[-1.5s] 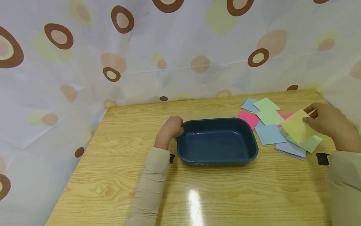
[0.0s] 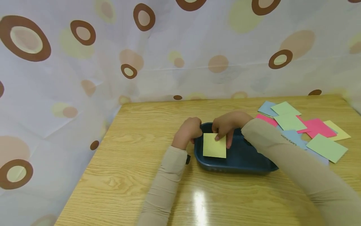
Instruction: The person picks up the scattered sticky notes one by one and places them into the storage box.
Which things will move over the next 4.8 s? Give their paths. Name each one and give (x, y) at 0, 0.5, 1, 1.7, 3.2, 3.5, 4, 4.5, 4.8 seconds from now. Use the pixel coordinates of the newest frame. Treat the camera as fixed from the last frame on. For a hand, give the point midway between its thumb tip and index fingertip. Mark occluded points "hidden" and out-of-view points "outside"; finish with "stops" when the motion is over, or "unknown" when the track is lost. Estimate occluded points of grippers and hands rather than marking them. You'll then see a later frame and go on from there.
light blue sticky note pad: (291, 137) (291, 137) (291, 137) (291, 137) (291, 137) (290, 140) (290, 140) (295, 129) (288, 119)
right hand: (219, 138) (217, 138) (215, 136) (216, 137) (290, 135) (289, 135) (291, 132) (294, 119) (289, 110)

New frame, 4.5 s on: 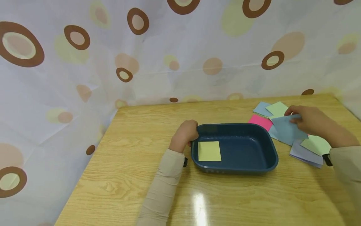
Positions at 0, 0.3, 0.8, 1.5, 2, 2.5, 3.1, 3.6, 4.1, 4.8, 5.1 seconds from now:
light blue sticky note pad: (289, 128) (281, 118) (239, 120) (211, 144) (209, 147) (209, 149) stops
right hand: (288, 118) (283, 109) (244, 114) (215, 135) (213, 139) (213, 141) (214, 140) (212, 139) (213, 139) (214, 148) (214, 147)

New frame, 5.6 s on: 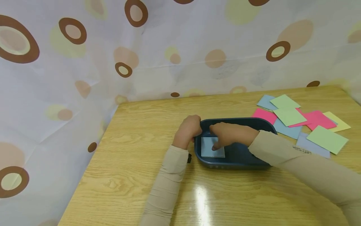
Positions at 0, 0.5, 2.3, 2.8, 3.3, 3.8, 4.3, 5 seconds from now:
light green sticky note pad: (290, 116) (290, 116) hidden (289, 116) (291, 108) (274, 94) (242, 102) (218, 135)
right hand: (214, 141) (239, 106) unknown

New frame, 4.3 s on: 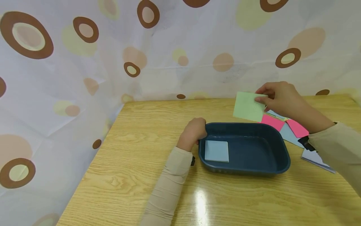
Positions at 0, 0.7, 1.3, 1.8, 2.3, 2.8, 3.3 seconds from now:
light green sticky note pad: (250, 107) (224, 139) (220, 144) (217, 149) stops
right hand: (256, 99) (228, 129) unknown

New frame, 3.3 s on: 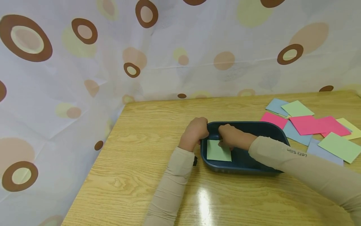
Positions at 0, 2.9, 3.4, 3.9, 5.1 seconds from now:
pink sticky note pad: (306, 125) hidden hidden (307, 115) (242, 117)

